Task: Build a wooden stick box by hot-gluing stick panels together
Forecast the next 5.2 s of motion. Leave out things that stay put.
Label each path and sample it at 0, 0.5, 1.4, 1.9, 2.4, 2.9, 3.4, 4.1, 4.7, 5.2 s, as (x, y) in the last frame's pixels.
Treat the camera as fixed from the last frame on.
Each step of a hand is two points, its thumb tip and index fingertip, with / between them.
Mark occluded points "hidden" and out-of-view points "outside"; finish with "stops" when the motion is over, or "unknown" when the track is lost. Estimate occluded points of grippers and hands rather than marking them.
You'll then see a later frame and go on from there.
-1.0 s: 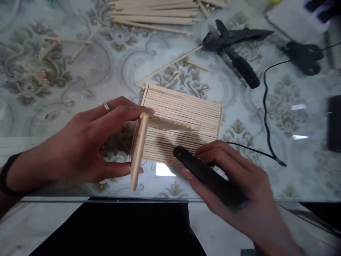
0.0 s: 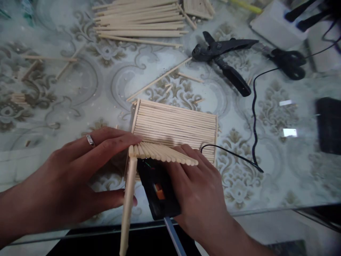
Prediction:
black hot glue gun: (158, 188) (164, 188) (181, 190) (190, 191) (194, 190) (199, 185) (207, 172) (238, 151) (275, 133) (275, 133)
short wooden stick: (190, 77) (190, 77) (190, 77) (190, 77) (190, 77) (190, 77) (190, 77) (190, 77) (190, 77) (211, 70)
left hand: (136, 184)/(141, 140) (136, 185)/(139, 143) (139, 189)/(140, 145) (140, 195)/(138, 145) (138, 195)/(139, 143) (139, 197)/(140, 145) (134, 191)/(139, 144) (131, 190)/(139, 145) (125, 182)/(136, 147) (128, 187)/(139, 144)
right hand: (166, 163)/(157, 171) (168, 165)/(159, 169) (182, 172)/(177, 179) (188, 172)/(185, 183) (187, 171)/(191, 186) (190, 174)/(195, 185) (177, 166)/(185, 174) (214, 158)/(209, 154) (279, 90)/(262, 95) (217, 80)/(211, 82)

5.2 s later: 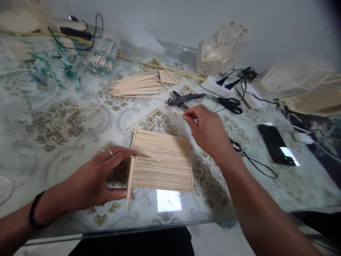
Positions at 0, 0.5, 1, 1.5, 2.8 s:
left hand: (130, 191)/(139, 157) (137, 190)/(140, 154) (137, 190)/(138, 155) (137, 188)/(139, 154) (136, 184)/(139, 155)
right hand: (184, 119)/(182, 119) (158, 169)/(154, 169) (156, 168)/(152, 167) (156, 164)/(154, 165) (148, 162)/(147, 160)

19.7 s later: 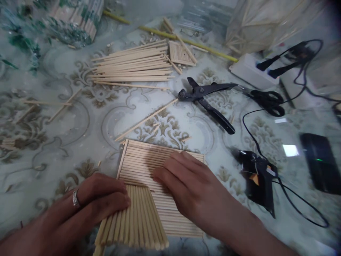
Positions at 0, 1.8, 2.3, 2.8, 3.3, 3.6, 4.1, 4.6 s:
right hand: (160, 171)/(155, 181) (181, 153)/(180, 160) (212, 134)/(212, 132) (223, 144)/(221, 146) (237, 137)/(222, 144) (209, 164)/(201, 158) (146, 198)/(135, 190) (132, 196)/(128, 191)

